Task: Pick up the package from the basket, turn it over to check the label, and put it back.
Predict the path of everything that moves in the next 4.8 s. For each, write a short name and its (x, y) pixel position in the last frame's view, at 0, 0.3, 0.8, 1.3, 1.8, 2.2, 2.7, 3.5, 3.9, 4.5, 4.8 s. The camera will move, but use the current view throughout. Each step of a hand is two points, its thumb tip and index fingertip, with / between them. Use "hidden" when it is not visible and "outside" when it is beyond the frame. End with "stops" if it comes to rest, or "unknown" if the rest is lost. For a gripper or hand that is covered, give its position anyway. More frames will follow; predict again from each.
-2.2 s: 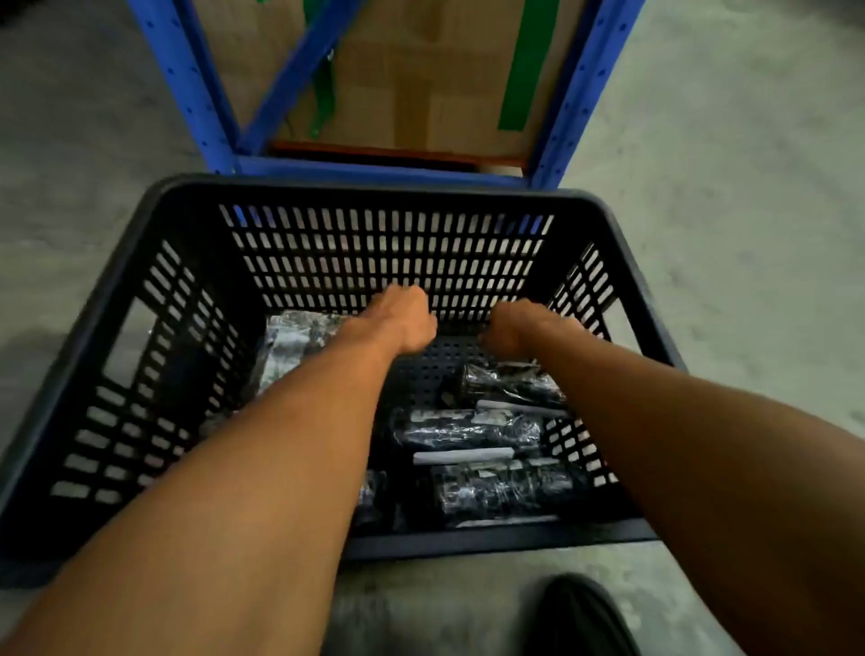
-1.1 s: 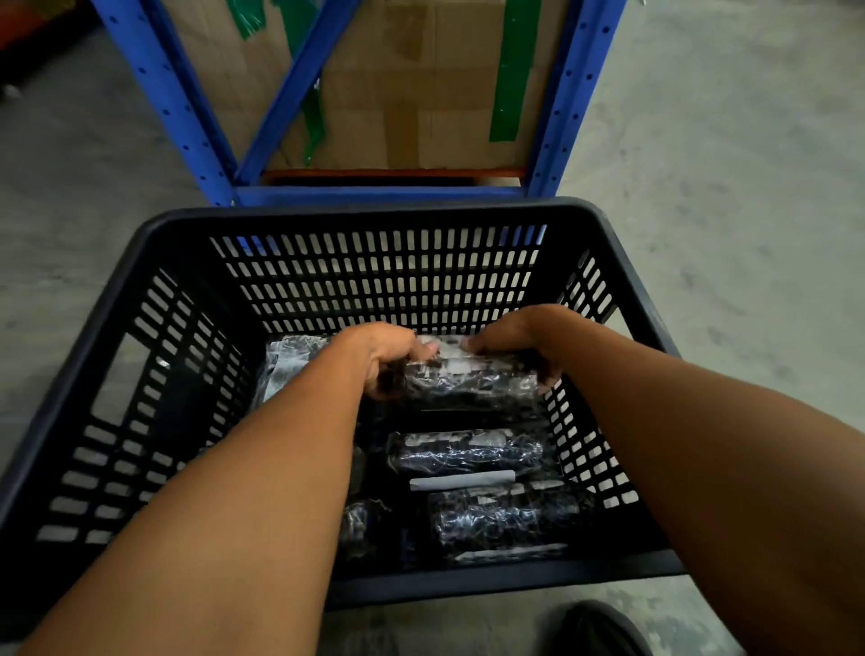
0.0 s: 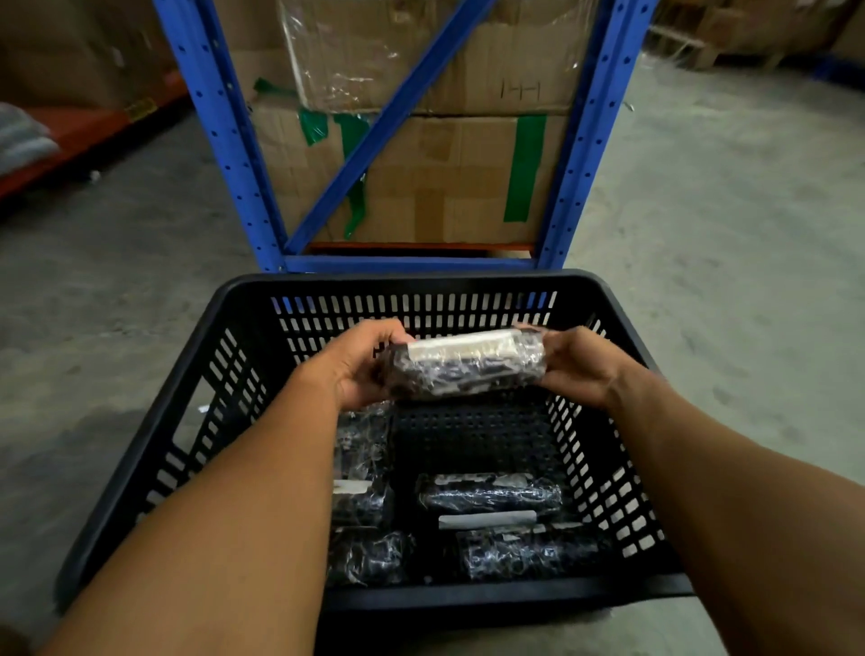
black plastic-wrapped package with white label: (466, 364) (470, 387) (472, 387) (481, 424) (478, 433) (481, 477) stops
black plastic-wrapped package with white label: (489, 496) (489, 496) (489, 496) (489, 496) (489, 496) (486, 501) (486, 429) (487, 401) (488, 404) (484, 412) (488, 457)
left hand: (415, 348)/(419, 344) (442, 387)/(441, 365) (440, 402)/(441, 352) (466, 431)/(442, 411) (458, 429)/(434, 424) (463, 479)/(438, 479) (457, 369)/(440, 391) (465, 412)/(444, 412) (462, 423)/(440, 395) (461, 424)/(432, 427) (464, 531)/(435, 531)
right hand: (527, 354)/(503, 333) (494, 375)/(482, 376) (495, 399)/(498, 347) (494, 436)/(508, 426) (490, 436)/(512, 427) (504, 471)/(531, 490) (529, 403)/(533, 434) (503, 407)/(526, 421) (512, 429)/(528, 425) (506, 437)/(543, 434) (555, 513)/(572, 526)

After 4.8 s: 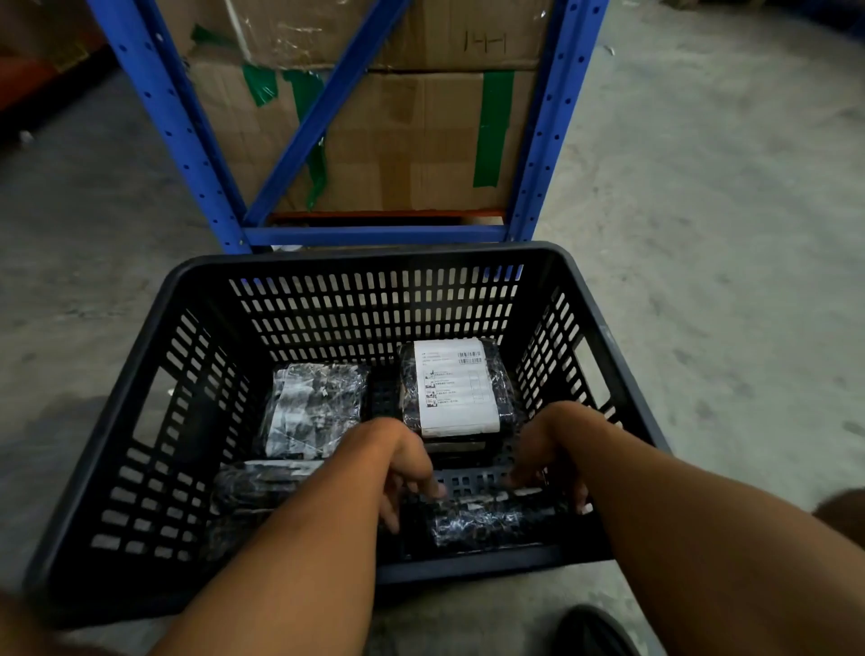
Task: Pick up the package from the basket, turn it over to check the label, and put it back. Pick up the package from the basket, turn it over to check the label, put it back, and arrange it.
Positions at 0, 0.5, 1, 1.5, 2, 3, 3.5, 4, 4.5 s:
black plastic-wrapped package with white label: (487, 522) (453, 410) (438, 368) (457, 368) (459, 366) (449, 360) stops
black plastic-wrapped package with white label: (314, 410) (314, 410) (314, 410) (314, 410) (314, 410) (314, 410) (304, 404) (310, 404) (277, 371)
left hand: (434, 500)/(407, 501) (409, 323)/(408, 401) (381, 303)/(393, 357) (443, 371)/(413, 366) (445, 366)/(421, 364) (384, 334)/(358, 339) (284, 388)/(281, 389) (300, 407)/(258, 396) (287, 359)/(246, 359)
right hand: (518, 479)/(536, 488) (500, 325)/(497, 371) (473, 364)/(475, 369) (469, 384)/(497, 365) (471, 372)/(502, 356) (445, 313)/(463, 304) (327, 392)/(352, 393) (340, 404)/(355, 402) (316, 373)/(327, 372)

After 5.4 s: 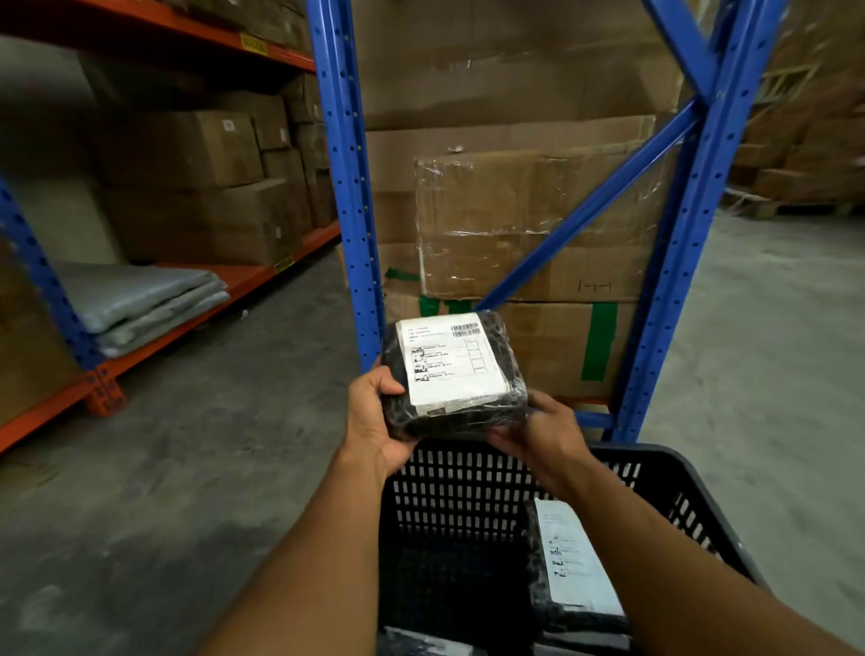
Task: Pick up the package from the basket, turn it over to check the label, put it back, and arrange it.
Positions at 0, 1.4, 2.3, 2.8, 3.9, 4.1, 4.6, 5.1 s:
black plastic-wrapped package with white label: (453, 371) (441, 574) (441, 601) (441, 620) stops
black plastic-wrapped package with white label: (426, 644) (426, 644) (438, 586) (460, 507) (442, 551) (444, 564) (445, 559) (442, 551)
left hand: (408, 387)/(429, 357) (411, 596)/(400, 583) (426, 561)/(399, 561) (445, 469)/(433, 470) (419, 556)/(417, 538) (421, 563)/(411, 549) (422, 563)/(411, 547) (416, 554)/(401, 544)
right hand: (506, 415)/(500, 382) (459, 593)/(479, 590) (453, 564)/(471, 588) (485, 531)/(495, 467) (455, 568)/(475, 554) (460, 575)/(478, 568) (468, 572)/(485, 566) (465, 569)/(478, 566)

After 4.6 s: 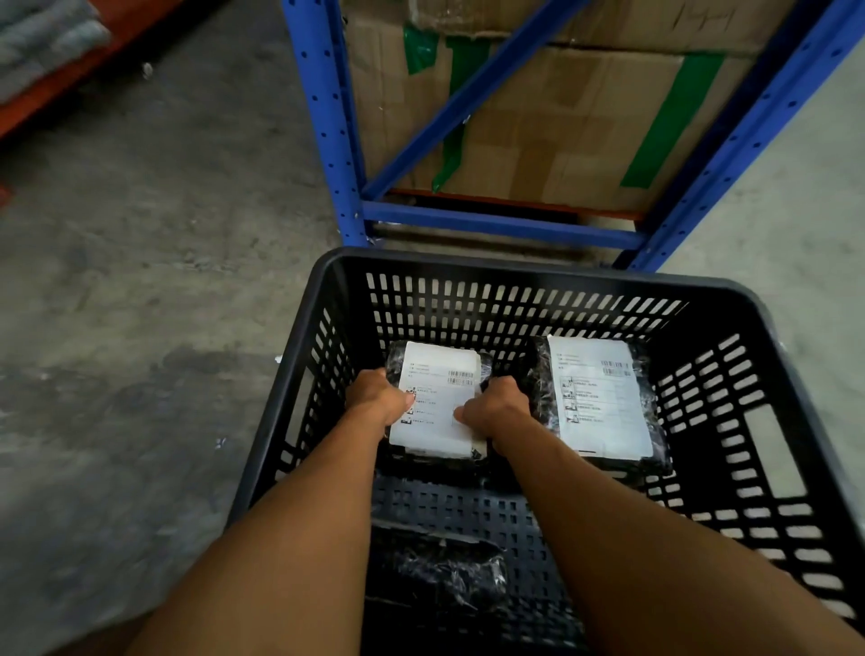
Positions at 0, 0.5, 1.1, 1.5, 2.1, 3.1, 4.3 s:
black plastic-wrapped package with white label: (438, 402) (436, 395) (434, 475) (434, 475) (434, 475) (434, 475) hidden
black plastic-wrapped package with white label: (438, 568) (438, 568) (444, 576) (480, 500) (502, 401) (445, 396) (449, 397)
left hand: (409, 397)/(396, 379) (403, 387)/(385, 376) (417, 530)/(383, 523) (421, 449)/(396, 460) (424, 279)/(409, 383) (409, 410)/(398, 370) (397, 401)/(373, 353)
right hand: (461, 408)/(479, 399) (457, 403)/(471, 399) (439, 521)/(472, 522) (484, 398)/(495, 439) (534, 351)/(542, 381) (474, 400)/(490, 391) (471, 401)/(502, 374)

